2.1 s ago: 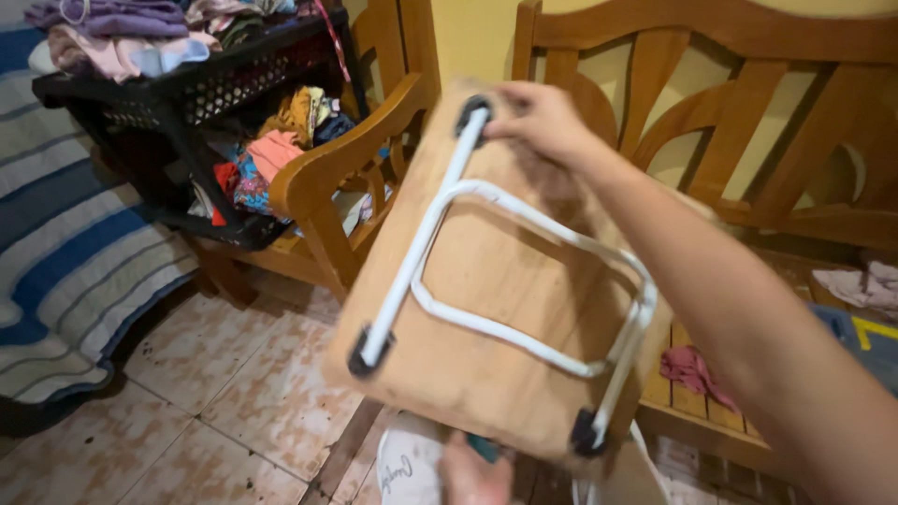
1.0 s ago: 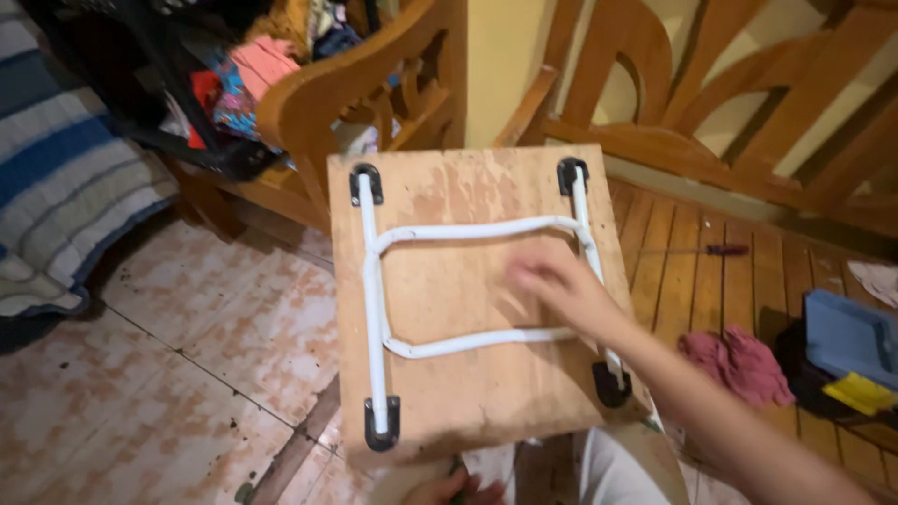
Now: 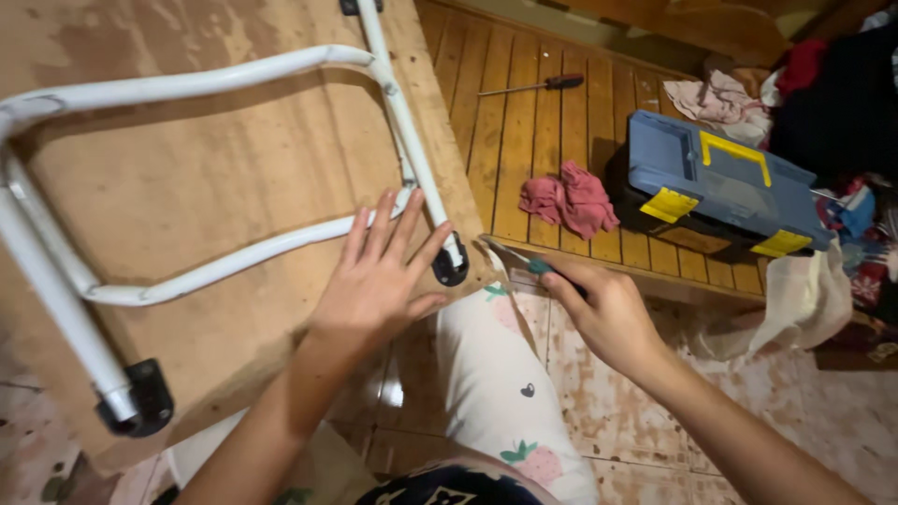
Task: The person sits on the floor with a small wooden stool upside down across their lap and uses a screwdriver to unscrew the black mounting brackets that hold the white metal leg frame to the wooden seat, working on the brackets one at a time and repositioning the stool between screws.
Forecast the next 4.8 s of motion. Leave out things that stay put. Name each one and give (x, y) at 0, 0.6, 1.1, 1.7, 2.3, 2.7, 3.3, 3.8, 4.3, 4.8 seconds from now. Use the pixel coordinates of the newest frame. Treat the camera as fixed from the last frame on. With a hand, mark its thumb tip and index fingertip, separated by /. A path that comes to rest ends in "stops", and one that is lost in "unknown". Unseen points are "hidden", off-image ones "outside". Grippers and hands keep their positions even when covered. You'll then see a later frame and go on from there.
wooden stool with white metal legs: (217, 180) (218, 166) (227, 161) (214, 168) (234, 175) stops
teal-handled needle-nose pliers: (536, 265) (501, 240) (482, 234) (479, 232) (488, 234) stops
left hand: (444, 302)/(447, 220) (438, 292)/(421, 202) (439, 291)/(422, 201) (435, 291)/(420, 203) stops
right hand: (547, 281)/(547, 261) (513, 246)/(514, 247) (518, 257)/(518, 244) (514, 257)/(510, 238) (500, 242)/(500, 240) (494, 255)/(484, 227) (485, 244)/(484, 238) (497, 244)/(494, 223) (498, 254)/(492, 212) (505, 246)/(506, 229)

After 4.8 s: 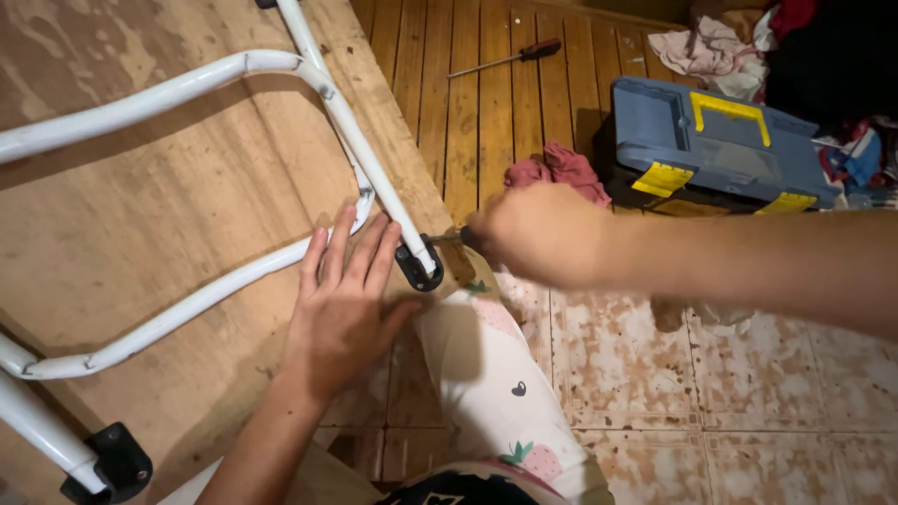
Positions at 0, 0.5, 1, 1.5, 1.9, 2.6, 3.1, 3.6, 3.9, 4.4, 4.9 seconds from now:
wooden stool with white metal legs: (171, 203) (166, 200) (170, 189) (176, 185) (171, 189) stops
teal-handled needle-nose pliers: (469, 236) (463, 233) (499, 267) (486, 272) (480, 272) (479, 272) (478, 272) (479, 273) (485, 267) (494, 227) (474, 226)
left hand: (426, 302)/(390, 220) (423, 301)/(389, 219) (413, 297)/(389, 215) (414, 297)/(387, 215) (412, 298)/(386, 217) (412, 299)/(385, 218) (412, 299)/(386, 216) (406, 290)/(384, 224) (396, 279)/(388, 247) (401, 277)/(395, 242) (400, 276)/(396, 242)
right hand: (490, 252)/(490, 232) (499, 250)/(491, 230) (503, 273)/(509, 272) (491, 264)/(498, 291) (491, 285)/(491, 284) (480, 287)/(490, 286) (482, 279)/(483, 279) (495, 289)/(494, 285) (502, 278)/(490, 262) (496, 231)/(494, 217) (481, 218)/(483, 226)

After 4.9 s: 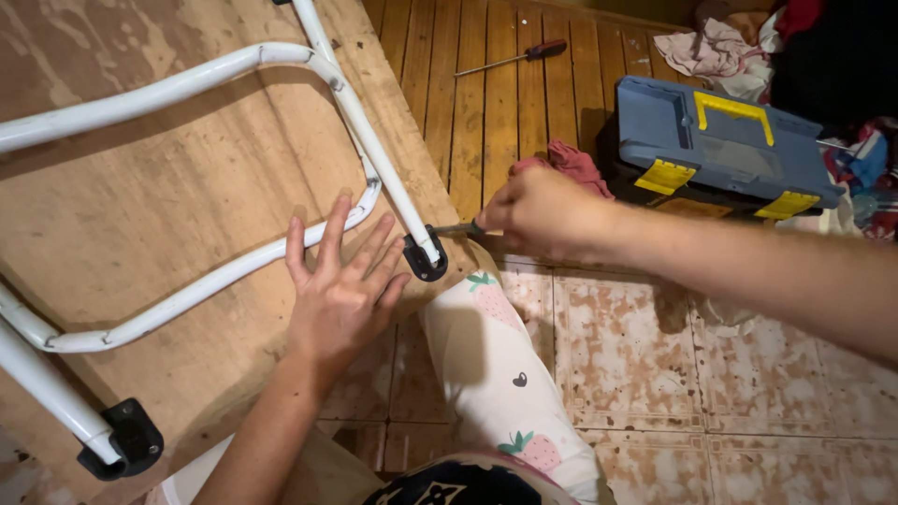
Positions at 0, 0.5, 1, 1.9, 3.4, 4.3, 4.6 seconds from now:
wooden stool with white metal legs: (185, 189) (183, 191) (184, 191) (184, 191) (179, 196) (151, 194) (154, 194)
teal-handled needle-nose pliers: (477, 227) (472, 227) (466, 232) hidden hidden (454, 247) (445, 245)
left hand: (406, 275)/(401, 242) (405, 274)/(398, 239) (406, 277)/(398, 241) (404, 275)/(400, 241) (404, 279)/(396, 242) (402, 276)/(377, 224) (403, 275)/(378, 224)
right hand: (484, 219)/(486, 227) (479, 246)/(480, 239) (472, 233)/(489, 234) (485, 260)/(481, 234) (488, 255)/(474, 235) (459, 262)/(481, 248) (455, 252)/(479, 246)

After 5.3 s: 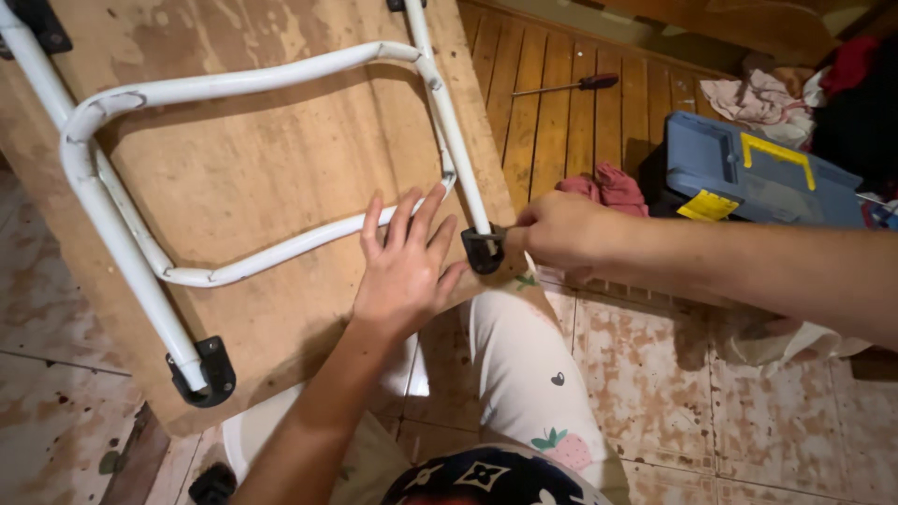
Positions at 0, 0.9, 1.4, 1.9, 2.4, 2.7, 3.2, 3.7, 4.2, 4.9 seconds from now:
teal-handled needle-nose pliers: (511, 233) (516, 255) (509, 233) (497, 235) (490, 235) (508, 230) (513, 231) (502, 235) (494, 235) (503, 227)
left hand: (463, 269)/(450, 219) (476, 282)/(477, 241) (484, 247)/(496, 220) (488, 243)/(489, 213) (418, 224)/(422, 186) stops
right hand: (516, 245)/(518, 234) (506, 266)/(526, 242) (529, 257)/(531, 231) (514, 262)/(500, 219) (525, 264)/(495, 229) (523, 244)/(530, 237) (526, 247)/(535, 237) (558, 250)/(536, 229) (532, 254)/(492, 221) (539, 259)/(504, 220)

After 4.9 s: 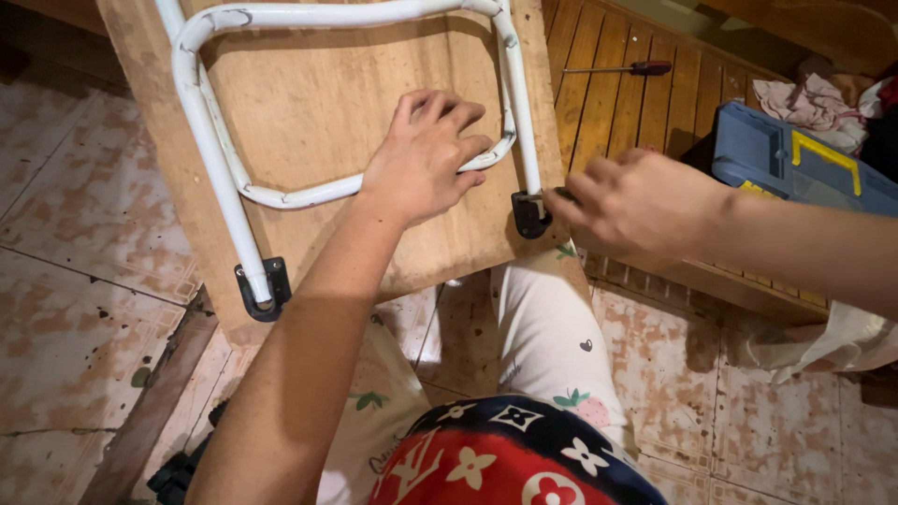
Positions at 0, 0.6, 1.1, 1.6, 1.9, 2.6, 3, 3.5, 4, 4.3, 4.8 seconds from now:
right hand: (592, 229)/(560, 187) (585, 225)/(557, 180) (573, 216)/(571, 189) (580, 220)/(582, 206) (587, 232)/(590, 194) (581, 217)/(579, 202) (578, 216)/(579, 209) (581, 214)/(583, 206) (560, 193)/(574, 190) (578, 220)/(578, 205) (583, 233)/(580, 212)

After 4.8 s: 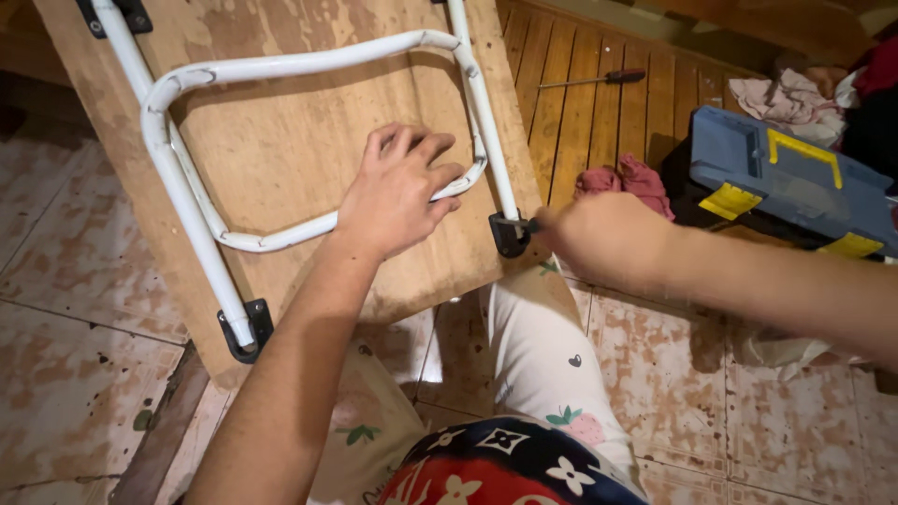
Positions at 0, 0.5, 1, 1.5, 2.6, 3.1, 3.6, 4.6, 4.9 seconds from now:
teal-handled needle-nose pliers: (535, 224) (529, 222) (520, 222) hidden (536, 226) (537, 220) (538, 222) (582, 221) (567, 223)
right hand: (559, 245)/(556, 224) (561, 239)/(539, 213) (562, 244)/(532, 216) (555, 244)/(544, 215) (556, 244)/(561, 236) (542, 228)/(553, 242) (545, 234)/(560, 239) (586, 231)/(598, 232) (572, 230)/(574, 234)

